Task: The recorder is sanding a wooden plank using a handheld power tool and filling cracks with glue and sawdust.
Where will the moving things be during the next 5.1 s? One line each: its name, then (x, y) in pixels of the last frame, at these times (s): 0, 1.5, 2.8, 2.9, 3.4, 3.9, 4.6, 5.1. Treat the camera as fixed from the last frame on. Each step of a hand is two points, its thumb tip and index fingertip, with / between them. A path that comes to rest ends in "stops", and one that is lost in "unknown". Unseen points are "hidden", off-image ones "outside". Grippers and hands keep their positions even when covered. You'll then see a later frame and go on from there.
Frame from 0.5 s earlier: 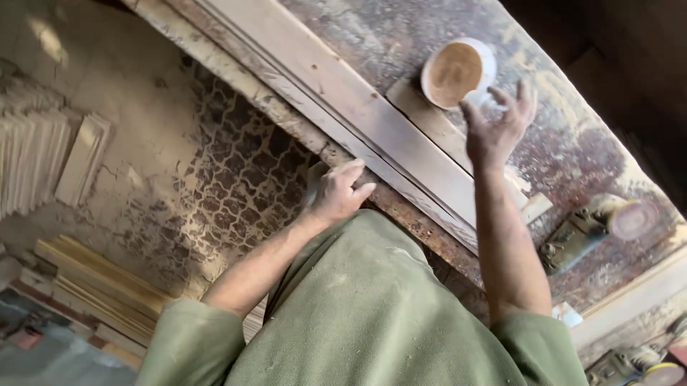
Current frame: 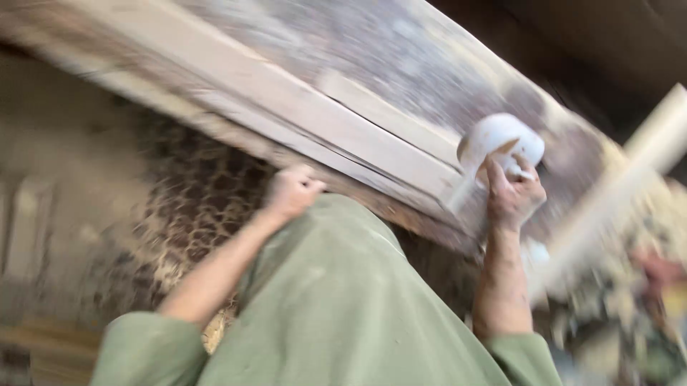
white plastic tub with sawdust and glue bottle: (500, 148) (589, 197) stops
olive-green angle grinder with sanding disc: hidden (458, 159) (375, 148) (378, 146) (452, 161) (458, 164) (437, 172) (434, 175)
left hand: (323, 184)/(310, 183) (341, 203)/(333, 192) (345, 227)/(353, 215) (343, 221)/(339, 221) (398, 199)/(382, 201) (404, 198)/(389, 203) (384, 208)/(366, 208) (380, 208)/(365, 205)
right hand: (490, 163)/(508, 157) (419, 175)/(455, 168) (372, 173)/(342, 148) (380, 168)/(349, 143) (426, 168)/(418, 158) (428, 170)/(420, 163) (416, 179)/(413, 168) (406, 184)/(402, 174)

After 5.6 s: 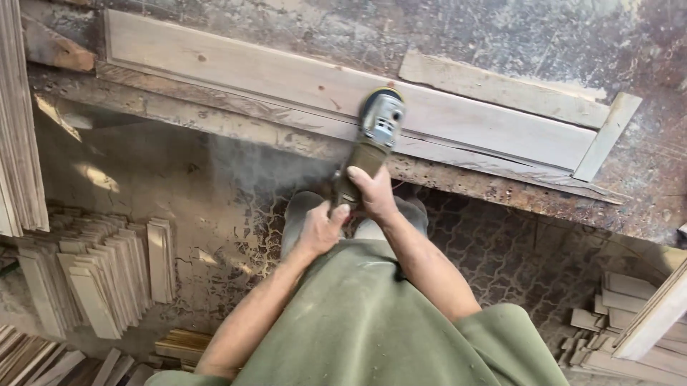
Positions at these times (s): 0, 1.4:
olive-green angle grinder with sanding disc: (371, 148) (514, 188)
left hand: (345, 209)/(340, 212) (468, 225)/(447, 228)
right hand: (353, 169)/(354, 161) (492, 196)/(481, 187)

